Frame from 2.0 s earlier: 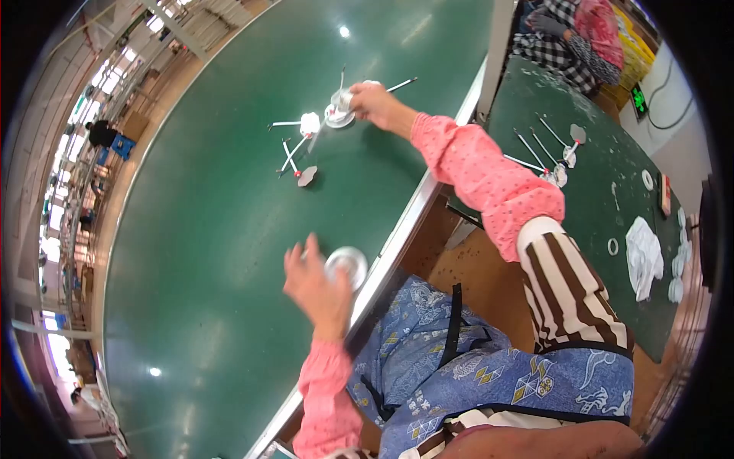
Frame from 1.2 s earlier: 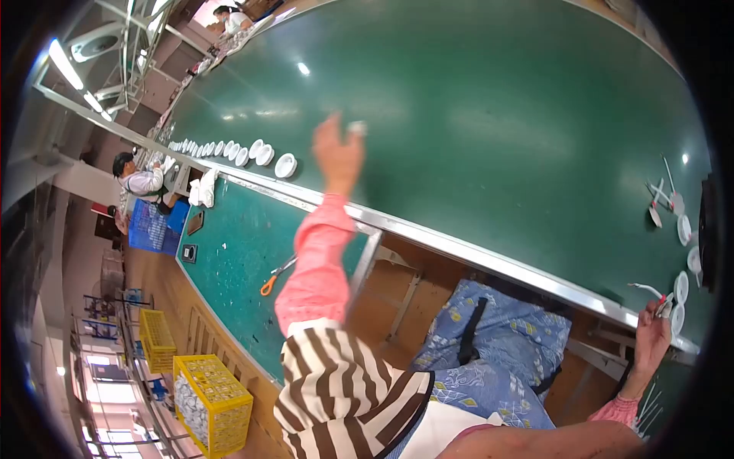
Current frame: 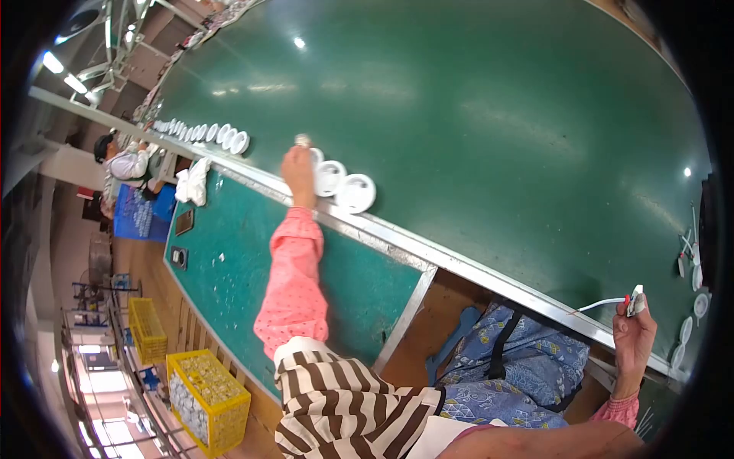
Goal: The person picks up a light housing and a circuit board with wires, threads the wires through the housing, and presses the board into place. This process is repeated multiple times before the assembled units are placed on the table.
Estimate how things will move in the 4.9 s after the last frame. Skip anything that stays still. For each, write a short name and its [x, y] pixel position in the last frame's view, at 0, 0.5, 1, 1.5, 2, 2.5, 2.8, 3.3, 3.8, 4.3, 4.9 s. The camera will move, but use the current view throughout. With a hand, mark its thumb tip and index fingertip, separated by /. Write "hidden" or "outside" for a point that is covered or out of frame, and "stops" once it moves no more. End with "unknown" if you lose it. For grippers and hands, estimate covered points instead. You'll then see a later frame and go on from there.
round circuit board with white wire: [635, 301] [585, 335] [637, 356] [657, 375] [675, 366] [655, 351] [635, 361] [632, 364] [637, 380] [638, 379] [657, 376]
white round light housing: [313, 162] [479, 200] [641, 278] [663, 307] [653, 294] [635, 279] stops
white round light housing: [329, 178] [500, 233] [646, 321] [668, 350] stops
white round light housing: [356, 193] [526, 265] [645, 335] [689, 326] stops
left hand: [304, 147]/[307, 144] [464, 180]/[460, 175] [643, 260]/[638, 248] [658, 296]/[667, 277] [645, 303]/[665, 292] [641, 358]/[639, 356] [631, 361]/[621, 367] [601, 364]/[599, 360] [605, 368]/[599, 369] [603, 354]/[615, 352] [615, 330]/[610, 338]
right hand: [639, 305]/[638, 290] [591, 336]/[587, 327] [639, 360]/[643, 342] [659, 377]/[662, 364] [675, 372]/[680, 362] [655, 356]/[657, 348] [638, 363]/[636, 362] [641, 373]/[640, 370] [643, 385]/[644, 378] [644, 391]/[645, 381] [657, 380]/[658, 367]

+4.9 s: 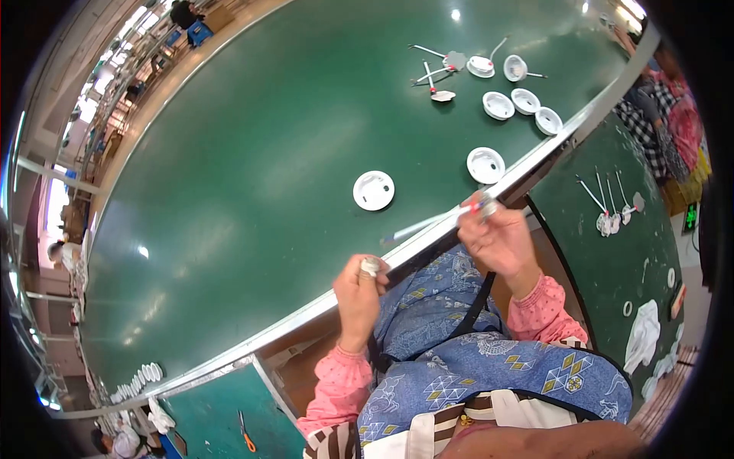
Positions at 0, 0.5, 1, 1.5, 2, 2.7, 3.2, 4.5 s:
round circuit board with white wire: [485, 207] [495, 170] [455, 173] [453, 189] [438, 198] [437, 212] [447, 214] [459, 217]
white round light housing: [374, 190] [384, 197] [383, 198] [393, 203] [410, 210] [433, 207] [441, 210] [457, 208]
left hand: [370, 259]/[380, 265] [375, 221]/[380, 172] [396, 220]/[361, 184] [396, 226]/[378, 183] [413, 234]/[398, 185] [433, 234]/[426, 176] [445, 243]/[438, 179] [448, 229]/[443, 209]
right hand: [492, 207]/[472, 202] [503, 166]/[487, 160] [459, 166]/[456, 167] [456, 186]/[457, 183] [442, 201]/[444, 195] [461, 211]/[453, 202] [468, 212]/[465, 204] [470, 216]/[471, 212]

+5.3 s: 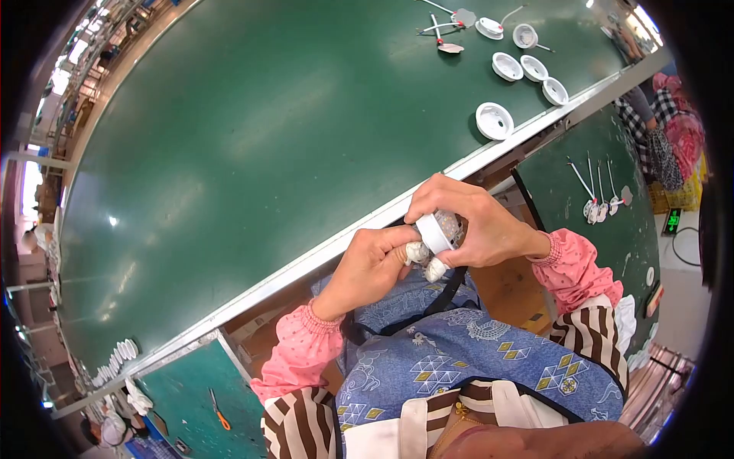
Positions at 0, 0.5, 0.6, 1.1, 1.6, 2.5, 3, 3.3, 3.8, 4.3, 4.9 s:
round circuit board with white wire: [448, 226] [432, 215] [430, 216] [414, 220] [397, 223] [387, 212] [394, 228] [394, 225] [385, 241] [413, 208] hidden
white round light housing: [439, 232] [427, 223] [425, 224] [417, 227] [402, 221] [394, 211] [401, 224] [400, 219] [392, 232] [415, 202] [414, 234]
left hand: [420, 245]/[425, 255] [409, 237]/[427, 244] [407, 241]/[424, 249] [407, 237]/[417, 250] [391, 252]/[372, 205] [382, 226]/[370, 195] [387, 229]/[379, 203] [382, 225]/[376, 196] [374, 241]/[362, 212] [364, 246]/[354, 203] [360, 235]/[385, 212]
right hand: [444, 255]/[416, 220] [410, 221]/[399, 203] [406, 215]/[400, 209] [395, 215]/[390, 215] [399, 244]/[363, 193] [419, 210]/[418, 202] [415, 217]/[393, 197] [413, 213]/[395, 196] [399, 225]/[391, 214] [413, 196]/[409, 183] [405, 194]/[375, 201]

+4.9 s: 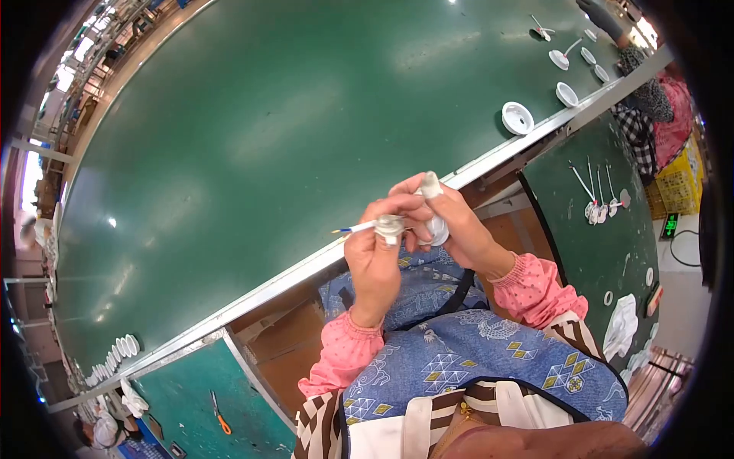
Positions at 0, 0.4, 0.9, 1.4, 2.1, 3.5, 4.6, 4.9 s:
round circuit board with white wire: [593, 212] [593, 212] [593, 212] [593, 212] [598, 213] [483, 235] [476, 235] [488, 229]
white round light housing: [432, 227] [415, 241] [411, 231] [402, 224] [397, 84] stops
left hand: [391, 219]/[411, 200] [357, 204]/[383, 214] [365, 220]/[390, 218] [369, 218]/[379, 210] [359, 94]/[352, 75] [457, 237]/[461, 229] [453, 271]/[455, 259] [422, 254]/[430, 246]
right hand: [429, 184]/[398, 193] [407, 206]/[393, 223] [405, 198]/[389, 216] [398, 186]/[379, 202] [602, 224]/[611, 214] [497, 234]/[489, 211] [479, 221]/[478, 229] [494, 218]/[492, 225]

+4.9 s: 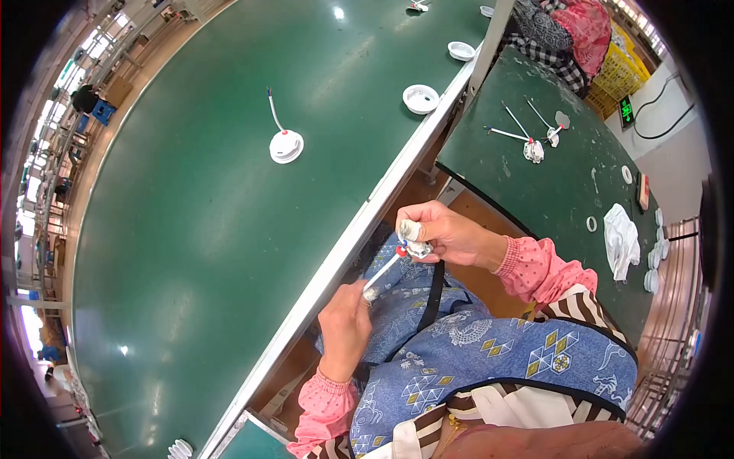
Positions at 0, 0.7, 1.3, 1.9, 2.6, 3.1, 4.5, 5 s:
round circuit board with white wire: [414, 241] [370, 265] [339, 235] [327, 245] [276, 289] [281, 326] [287, 316] [298, 315]
white round light housing: hidden outside [181, 449] [175, 395] [206, 344] [230, 334] [265, 329] [282, 325]
left hand: [362, 292]/[366, 282] [345, 334]/[343, 328] [185, 438]/[184, 454] [215, 391]/[191, 389] [255, 330]/[212, 316] [288, 308]/[236, 301] [315, 296]/[265, 294] [324, 308]/[268, 290]
right hand: [404, 234]/[408, 240] [371, 253]/[378, 245] [339, 223]/[338, 224] [329, 233]/[325, 235] [284, 272]/[284, 267] [290, 316]/[287, 306] [314, 304]/[293, 300] [322, 303]/[304, 301]

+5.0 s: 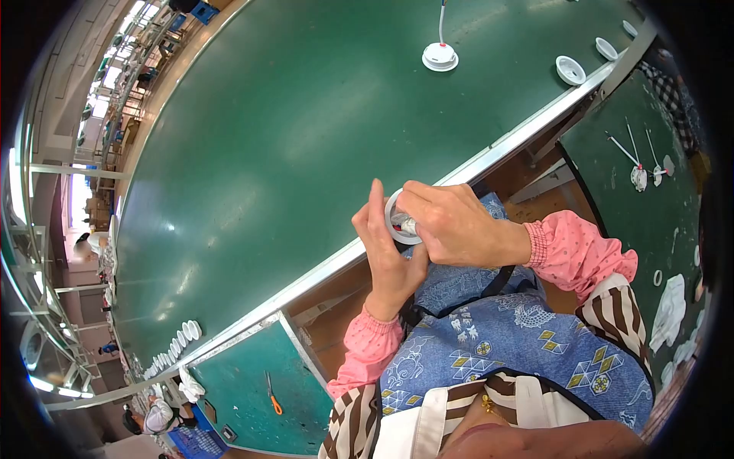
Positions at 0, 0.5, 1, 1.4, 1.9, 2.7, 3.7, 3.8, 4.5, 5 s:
round circuit board with white wire: [404, 221] [419, 231] [418, 228] [442, 242] [436, 230] [437, 217] [434, 219] [427, 229] [407, 248] [397, 247]
white round light housing: [405, 217] [415, 221] [415, 223] [435, 244] [428, 235] [433, 224] [429, 225] [421, 231] [400, 243] [396, 249]
left hand: [420, 230]/[378, 188] [417, 238]/[402, 214] [410, 245]/[416, 239] [422, 256]/[434, 252] [419, 254]/[430, 257] [437, 247]/[450, 258] [424, 252]/[436, 257] [409, 254]/[418, 248] [405, 260]/[381, 230] [391, 255]/[382, 234]
right hand: [425, 222]/[411, 213] [435, 230]/[423, 223] [441, 230]/[414, 208] [439, 264]/[413, 240] [432, 258]/[392, 225] [419, 224]/[412, 219] [418, 237]/[409, 217] [420, 248]/[398, 213] [430, 238]/[414, 232] [416, 229]/[404, 220]

